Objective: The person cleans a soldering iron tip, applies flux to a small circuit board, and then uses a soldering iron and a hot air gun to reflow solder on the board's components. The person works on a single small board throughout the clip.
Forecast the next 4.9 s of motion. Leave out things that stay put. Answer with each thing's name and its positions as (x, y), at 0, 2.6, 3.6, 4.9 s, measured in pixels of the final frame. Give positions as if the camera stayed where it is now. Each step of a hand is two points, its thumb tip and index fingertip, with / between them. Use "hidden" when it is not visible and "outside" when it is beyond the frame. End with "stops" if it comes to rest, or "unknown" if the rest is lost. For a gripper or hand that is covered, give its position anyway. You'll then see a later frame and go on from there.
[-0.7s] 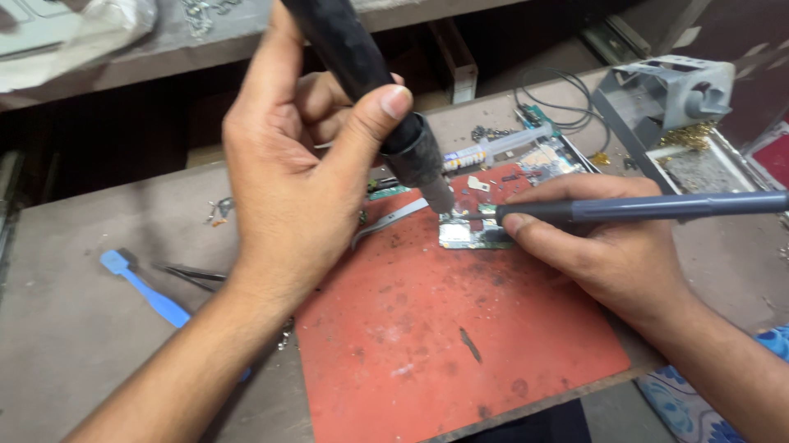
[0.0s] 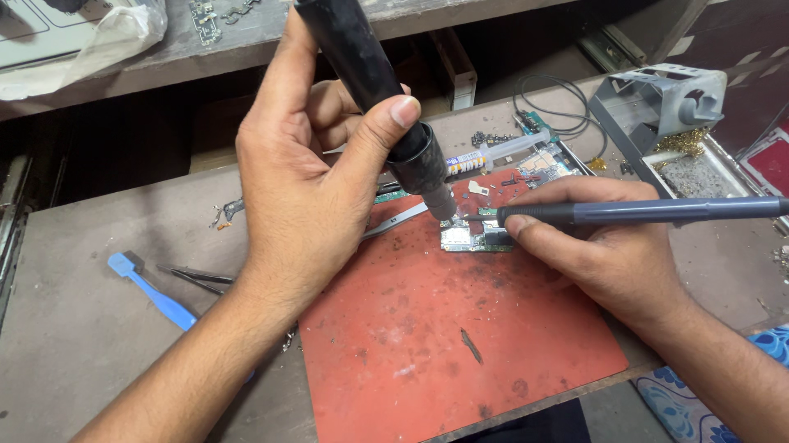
black hot air gun: (372, 84) outside (438, 56) (399, 76)
blue-grey soldering iron: (629, 212) outside (636, 101) (646, 220)
left hand: (406, 101)/outside outside (448, 144)/outside (419, 117)/outside
right hand: (519, 225)/(517, 213) outside (445, 106)/(434, 48) (537, 202)/(525, 177)

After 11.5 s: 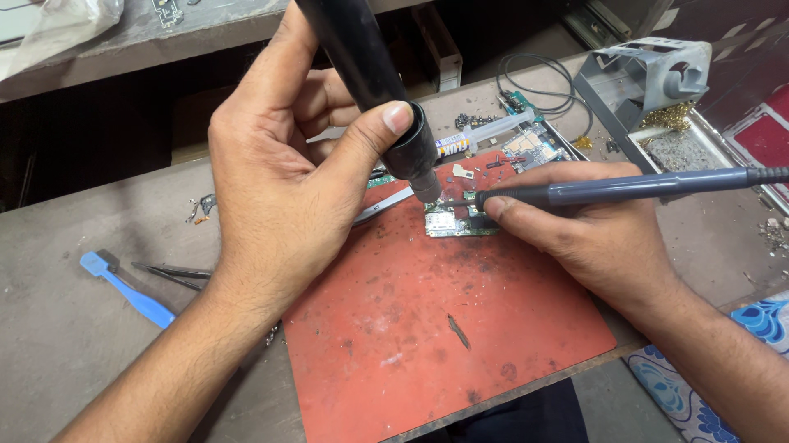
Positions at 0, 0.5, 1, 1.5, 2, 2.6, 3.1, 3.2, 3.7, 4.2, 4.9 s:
black hot air gun: (370, 78) (389, 44) outside outside outside outside outside outside (341, 58) (346, 75) (348, 77)
blue-grey soldering iron: (604, 190) (674, 186) outside outside outside outside outside outside (599, 196) (594, 208) (596, 207)
left hand: (403, 112)/outside (428, 70)/outside outside outside outside outside outside (457, 0)/outside (381, 97)/outside (379, 112)/outside (381, 110)/outside
right hand: (499, 207)/(499, 196) (548, 186)/(541, 163) outside (731, 93)/(737, 85) (725, 102)/(730, 91) (724, 103)/(723, 95) (762, 120)/(753, 105) (648, 152)/(636, 137) (507, 207)/(505, 198) (505, 218)/(500, 200) (509, 219)/(504, 205)

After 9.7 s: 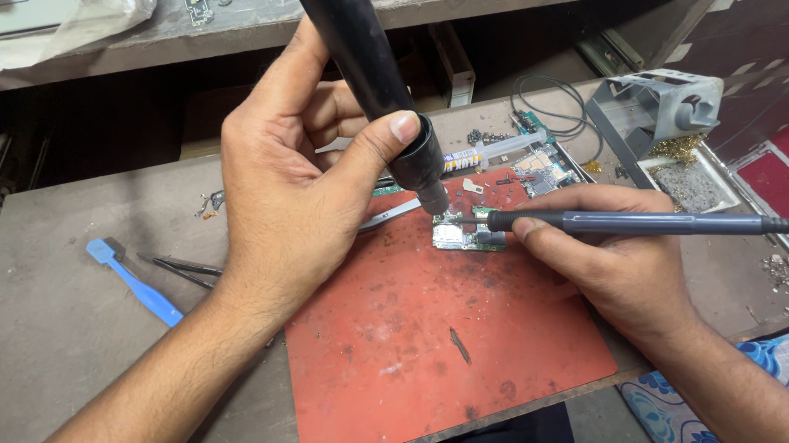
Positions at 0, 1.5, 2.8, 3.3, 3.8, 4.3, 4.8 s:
blue-grey soldering iron: (618, 223) (608, 141) (599, 144) stops
right hand: (531, 227)/(521, 214) (522, 179)/(517, 176) (513, 183)/(505, 182) stops

